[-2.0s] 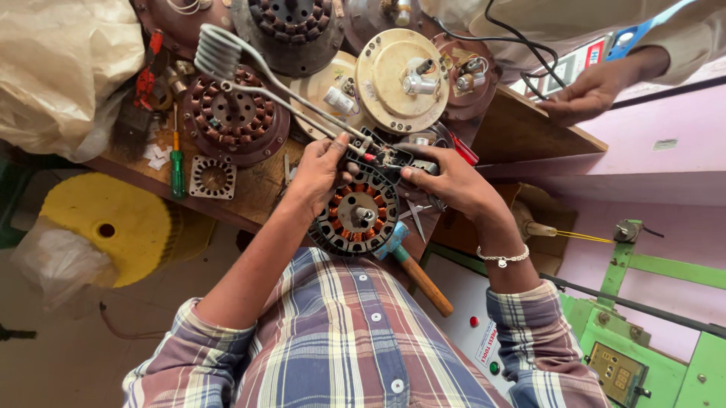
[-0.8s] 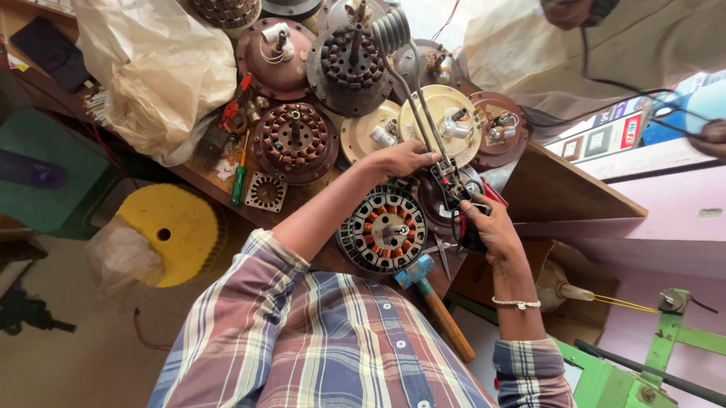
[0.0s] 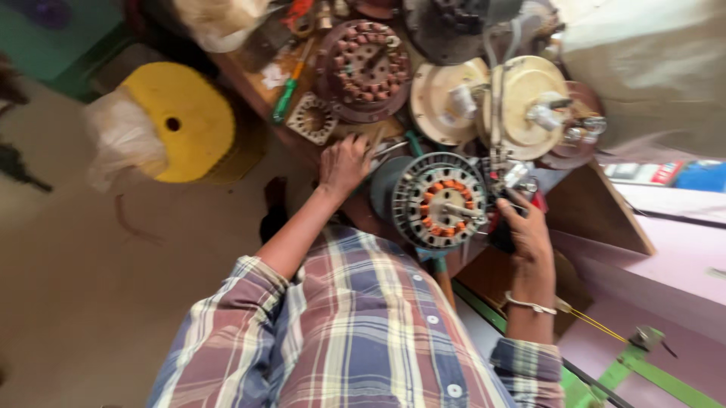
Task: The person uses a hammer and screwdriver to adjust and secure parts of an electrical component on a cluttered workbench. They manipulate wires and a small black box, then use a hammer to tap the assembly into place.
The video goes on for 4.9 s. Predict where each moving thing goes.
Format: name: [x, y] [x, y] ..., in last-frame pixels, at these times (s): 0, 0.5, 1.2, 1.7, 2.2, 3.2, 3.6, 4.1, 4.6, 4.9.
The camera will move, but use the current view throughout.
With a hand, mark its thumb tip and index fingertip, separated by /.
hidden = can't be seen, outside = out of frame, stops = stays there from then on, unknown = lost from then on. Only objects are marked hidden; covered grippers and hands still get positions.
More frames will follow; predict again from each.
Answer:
immersion heater with coiled rod: [497, 108] [488, 100] [500, 95] [495, 97] [496, 96] [493, 100] [509, 105] [503, 108] [502, 97] [499, 87]
black ribbed plastic cover: [504, 227] [509, 216] [516, 216] [509, 218] [512, 216] [530, 228] [541, 233] [533, 232] [533, 223] [530, 228]
thin flat beige strip: [375, 138] [382, 129] hidden hidden hidden hidden hidden hidden [484, 120] [521, 132]
left hand: [368, 153]/[364, 140] [378, 140]/[375, 124] [525, 136]/[533, 127] [543, 133]/[556, 129] [518, 133]/[541, 127] [425, 139]/[425, 130] [435, 170]/[441, 160] [431, 164]/[432, 162] [456, 111]/[467, 102] [501, 125]/[523, 104]
right hand: [500, 201]/[503, 189] [499, 206]/[502, 189] [503, 209]/[507, 191] [495, 212]/[503, 193] [498, 210]/[505, 190] [519, 213]/[517, 196] [528, 218]/[528, 198] [523, 222]/[522, 201] [521, 212]/[522, 190] [518, 211]/[519, 189]

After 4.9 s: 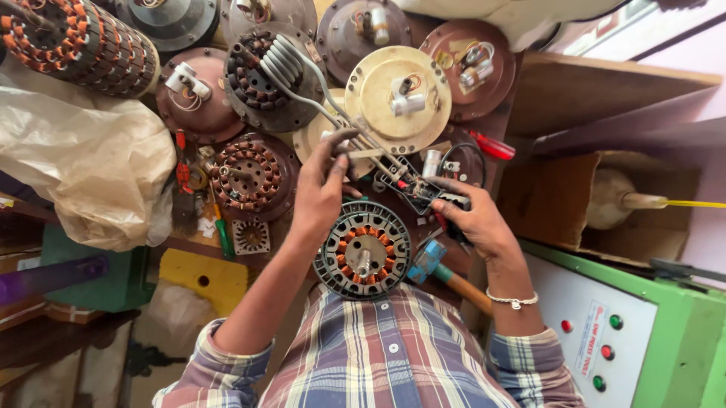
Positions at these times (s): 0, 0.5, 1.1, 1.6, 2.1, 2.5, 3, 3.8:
immersion heater with coiled rod: [338, 120] [349, 124] [341, 126] [338, 121] [350, 130] [343, 127] [345, 130] [349, 142]
black ribbed plastic cover: [456, 210] [453, 211] [488, 185] [383, 121] [402, 131] [399, 143] [398, 153] [495, 212]
thin flat beige strip: [365, 153] [365, 128] [352, 123] hidden hidden hidden hidden hidden
left hand: [349, 157]/[354, 127] [363, 149]/[366, 141] [350, 147]/[354, 143] [355, 150]/[362, 145] [347, 148]/[358, 135] [370, 156]/[363, 139] [369, 154]/[375, 149] [368, 156]/[368, 150]
right hand: [432, 204]/[426, 181] [427, 209]/[420, 184] [465, 180]/[458, 158] [360, 133]/[346, 119] [377, 139]/[382, 137] [383, 155]/[384, 144] [379, 162]/[376, 147] [538, 170]/[521, 179]

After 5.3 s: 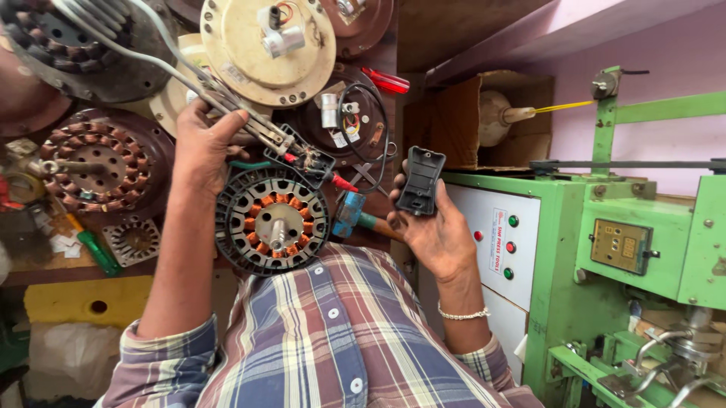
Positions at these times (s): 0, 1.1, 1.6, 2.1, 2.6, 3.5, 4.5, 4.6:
immersion heater with coiled rod: [204, 88] [212, 106] [211, 104] [213, 100] [207, 101] [208, 103] [199, 84] [200, 82]
black ribbed plastic cover: [421, 181] [354, 149] [349, 147] [311, 153] [292, 166] [294, 167] [291, 152] [292, 153]
right hand: [443, 179]/[409, 166] [375, 144]/[348, 146] [358, 149]/[353, 131] [309, 186]/[324, 147] [292, 181]/[306, 150] [286, 180]/[301, 139] [296, 167]/[297, 148] [294, 168]/[295, 148]

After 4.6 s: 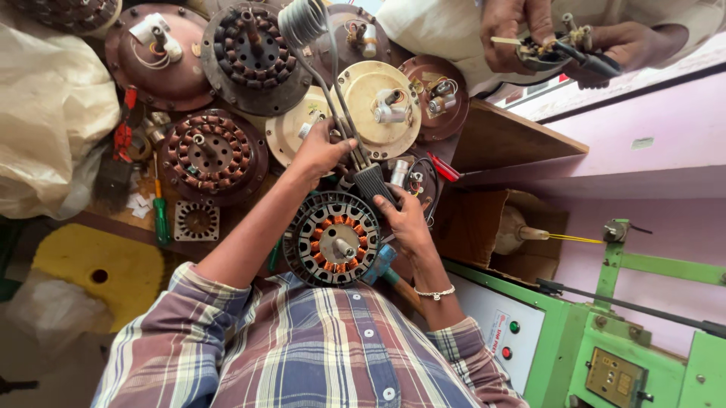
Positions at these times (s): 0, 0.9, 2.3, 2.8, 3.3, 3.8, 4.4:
immersion heater with coiled rod: [338, 110] [362, 126] [356, 110] [333, 86] [313, 85] [296, 103] [327, 94]
black ribbed plastic cover: [374, 186] [381, 179] [371, 177] [383, 172] [393, 176] [386, 167] [377, 184]
left hand: [355, 139]/[352, 127] [369, 126]/[360, 111] [365, 130]/[360, 121] [357, 125]/[362, 118] [355, 146]/[363, 110] [390, 168]/[355, 116] [377, 179]/[362, 104]
right hand: [374, 196]/[375, 185] [379, 190]/[378, 183] [368, 193]/[366, 190] [376, 188]/[389, 170] [389, 186]/[406, 160] [390, 189]/[401, 163] [390, 221]/[383, 181]

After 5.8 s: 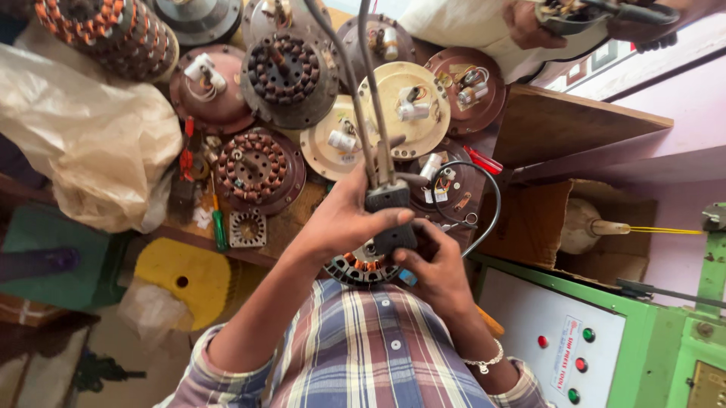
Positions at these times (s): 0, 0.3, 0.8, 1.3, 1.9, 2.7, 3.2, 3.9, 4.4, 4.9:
immersion heater with coiled rod: [369, 108] [361, 111] [380, 128] [379, 116] [401, 104] [384, 105] [384, 115] [405, 105] [398, 113] [393, 112]
black ribbed plastic cover: [391, 218] [397, 216] [406, 233] [392, 214] [397, 197] [396, 188] [404, 196] [437, 194] [437, 189] [432, 187]
left hand: [409, 216]/[403, 137] [411, 206]/[393, 135] [413, 232]/[379, 173] [404, 215]/[405, 188] [407, 200]/[412, 179] [398, 186]/[413, 171] [409, 192]/[414, 178] [440, 195]/[431, 187] [439, 188]/[442, 182] [434, 180]/[430, 181]
right hand: [393, 251]/[395, 226] [417, 244]/[404, 224] [421, 259]/[411, 236] [453, 241]/[441, 234] [403, 119]/[402, 98] [379, 123]/[385, 109] [391, 127]/[394, 122] [411, 126]/[418, 115] [449, 321]/[447, 316] [314, 240]/[323, 223]

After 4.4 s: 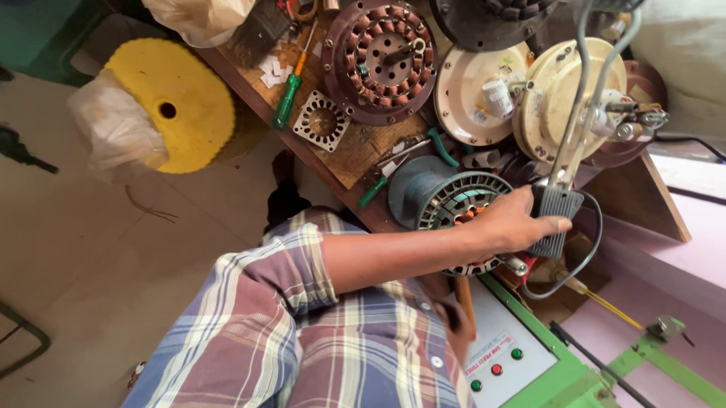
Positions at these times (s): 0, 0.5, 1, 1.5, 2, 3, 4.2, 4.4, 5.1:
immersion heater with coiled rod: [581, 119] [580, 116] [592, 111] [580, 99] [577, 105] [577, 123] [587, 125] [595, 127] [587, 119]
black ribbed plastic cover: [555, 221] [556, 218] [563, 213] [552, 198] [549, 203] [521, 222] [529, 221] [530, 224] [540, 215]
left hand: [566, 226]/[560, 215] [573, 218]/[550, 206] [577, 215]/[543, 203] [565, 199]/[534, 187] [564, 205]/[534, 197] [532, 227]/[533, 205] [540, 232]/[540, 209] [541, 235]/[537, 208] [551, 222]/[548, 198]
right hand: [440, 310]/[439, 305] [378, 176]/[397, 165] [381, 170]/[398, 160] [381, 166]/[394, 157] [385, 177]/[393, 169] [556, 228]/[560, 228] [552, 204]/[565, 174] [555, 207]/[567, 178] [428, 310]/[430, 299]

